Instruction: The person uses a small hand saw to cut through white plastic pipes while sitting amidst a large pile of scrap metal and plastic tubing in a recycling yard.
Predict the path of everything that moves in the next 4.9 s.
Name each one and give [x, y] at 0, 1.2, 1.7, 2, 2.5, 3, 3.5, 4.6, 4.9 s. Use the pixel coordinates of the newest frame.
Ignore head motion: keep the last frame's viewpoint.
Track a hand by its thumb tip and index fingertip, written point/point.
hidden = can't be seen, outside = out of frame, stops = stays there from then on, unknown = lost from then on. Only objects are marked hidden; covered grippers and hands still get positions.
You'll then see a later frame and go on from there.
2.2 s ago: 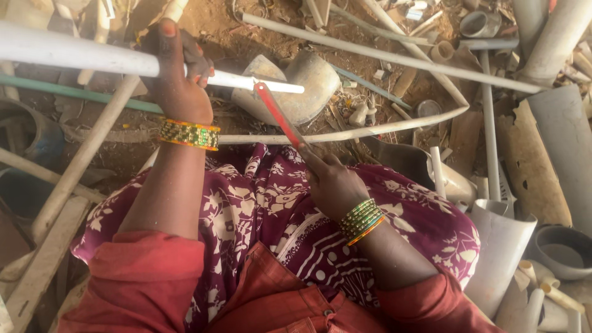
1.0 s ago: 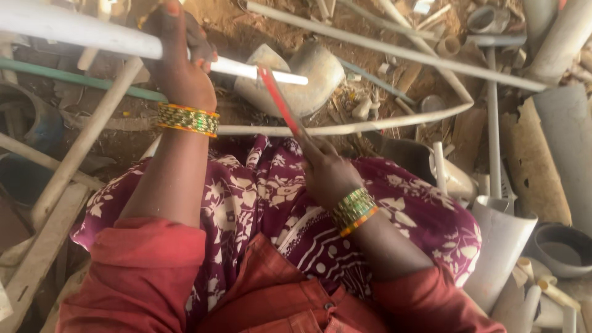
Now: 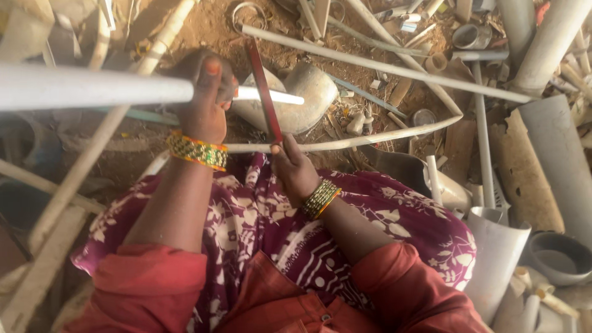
red hand saw blade: [268, 106] [283, 95] [275, 96] [276, 99] [270, 119] [290, 134] [292, 135] [264, 111] [275, 116]
straight white plastic pipe: [178, 91] [198, 96] [197, 96] [190, 89] [170, 83] [158, 75] [155, 72] [171, 72] [183, 70]
left hand: [207, 65]/[219, 83] [245, 92]/[247, 100] [234, 84]/[242, 96] [219, 68]/[234, 91] [179, 47]/[205, 67] [166, 40]/[158, 45] [165, 41]/[144, 42] [197, 43]/[197, 48] [219, 56]/[216, 45]
right hand: [284, 142]/[280, 138] [292, 136]/[285, 135] [288, 141]/[281, 142] [284, 145]/[285, 140] [272, 153]/[275, 147] [273, 154]/[278, 146] [272, 157]/[278, 135] [264, 148]/[268, 140] [270, 146]/[274, 137]

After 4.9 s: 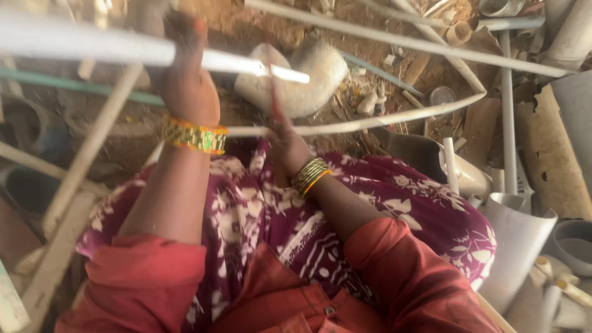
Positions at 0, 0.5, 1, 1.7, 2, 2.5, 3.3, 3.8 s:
red hand saw blade: [275, 100] [289, 98] [260, 79] [264, 103] [275, 107] [420, 40] [469, 130] [434, 56]
straight white plastic pipe: [162, 52] [166, 63] [184, 52] [182, 51] [201, 51] [196, 91] [242, 210] [218, 159]
left hand: [200, 35]/[199, 23] [201, 38]/[194, 16] [232, 38]/[227, 28] [212, 17]/[207, 11] [238, 32]/[234, 33] [263, 69]/[273, 71] [319, 217]/[312, 191] [271, 146]/[287, 128]
right hand: [270, 133]/[274, 123] [266, 135]/[280, 117] [257, 132]/[270, 107] [244, 152]/[258, 124] [257, 151]/[270, 128] [357, 112]/[385, 77] [399, 191]/[423, 168] [388, 141]/[399, 119]

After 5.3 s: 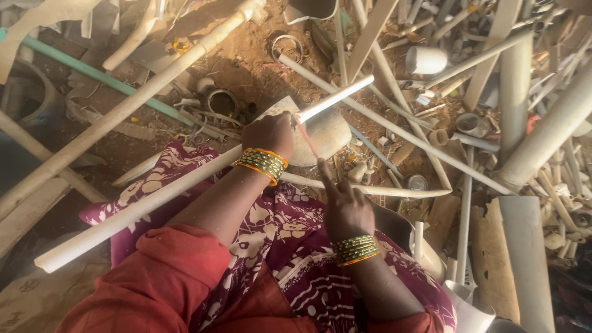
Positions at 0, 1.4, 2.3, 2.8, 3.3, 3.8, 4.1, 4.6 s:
red hand saw blade: [313, 150] [408, 146] [410, 164] [377, 150] [341, 136] [385, 152] hidden hidden
straight white plastic pipe: [227, 159] [253, 154] [266, 149] [266, 138] [268, 151] [272, 144] [268, 146] [285, 152]
left hand: [286, 126]/[286, 128] [312, 151]/[309, 145] [336, 166]/[333, 148] [331, 154]/[335, 135] [334, 160]/[332, 151] [331, 159]/[339, 158] [339, 156]/[334, 144] [336, 158]/[335, 141]
right hand: [337, 196]/[321, 162] [382, 179]/[391, 161] [388, 177]/[397, 161] [371, 178]/[377, 152] [364, 174]/[368, 148] [384, 170]/[396, 143] [369, 173]/[372, 161] [367, 169]/[368, 153]

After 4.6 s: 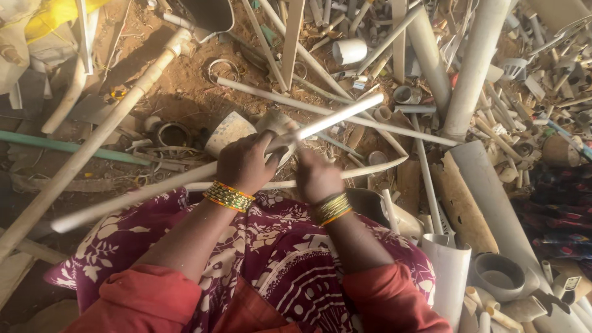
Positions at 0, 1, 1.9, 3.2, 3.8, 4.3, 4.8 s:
red hand saw blade: hidden [354, 111] [351, 102] [362, 105] [336, 106] [348, 120] [315, 147]
straight white plastic pipe: [227, 164] [196, 174] [197, 186] [198, 174] [232, 100] [295, 140] [301, 161]
left hand: [277, 153]/[271, 138] [265, 145]/[260, 141] [276, 162]/[259, 163] [270, 153]/[267, 138] [252, 116]/[263, 112] [290, 150]/[275, 157] [292, 176]/[281, 167]
right hand: [318, 155]/[313, 139] [341, 143]/[341, 121] [344, 140]/[355, 111] [341, 144]/[351, 115] [320, 149]/[326, 131] [341, 160]/[344, 150] [315, 165]/[311, 146]

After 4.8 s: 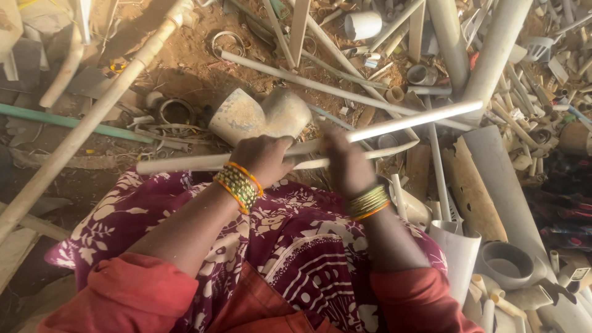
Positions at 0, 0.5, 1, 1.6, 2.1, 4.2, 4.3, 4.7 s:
red hand saw blade: [326, 131] hidden hidden hidden hidden hidden outside outside
straight white plastic pipe: [310, 146] [290, 146] [285, 138] [276, 136] [256, 127] outside outside hidden
left hand: [300, 161]/[288, 152] [298, 153]/[287, 145] [294, 147]/[289, 139] [275, 133]/[272, 130] [276, 134]/[269, 121] unknown
right hand: [325, 150]/[321, 131] [368, 142]/[361, 126] [362, 143]/[367, 125] [329, 150]/[316, 130] [340, 151]/[343, 139] outside outside outside

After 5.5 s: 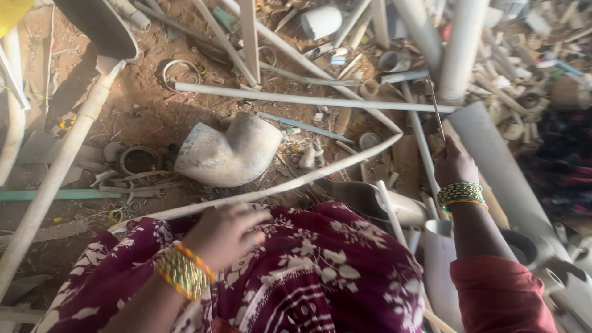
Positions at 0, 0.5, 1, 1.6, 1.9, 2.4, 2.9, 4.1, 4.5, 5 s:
red hand saw blade: [438, 116] [341, 92] [324, 60] [291, 49] [295, 63] [416, 115] [447, 193] [526, 213] [373, 183] [259, 169]
dirty grey-green thin pipe with split end: [305, 80] [305, 80] [305, 80] [311, 59] [319, 74] [374, 108] [385, 181] [180, 187] [200, 176] [187, 123]
left hand: [264, 234]/[269, 215] [249, 235]/[255, 207] [239, 208]/[244, 190] [244, 210]/[247, 192] [242, 204]/[244, 187] [247, 214]/[250, 198] [223, 212]/[219, 194] [137, 186]/[141, 170] [199, 174]/[191, 167] [163, 130]/[176, 150]
right hand: [440, 148]/[440, 132] [357, 110]/[354, 106] [326, 78]/[329, 76] [303, 67]/[301, 50] [306, 73]/[308, 69] [414, 129]/[418, 118] [450, 209]/[449, 203] [486, 233]/[481, 221] [370, 239]/[381, 204] [265, 210]/[267, 184]

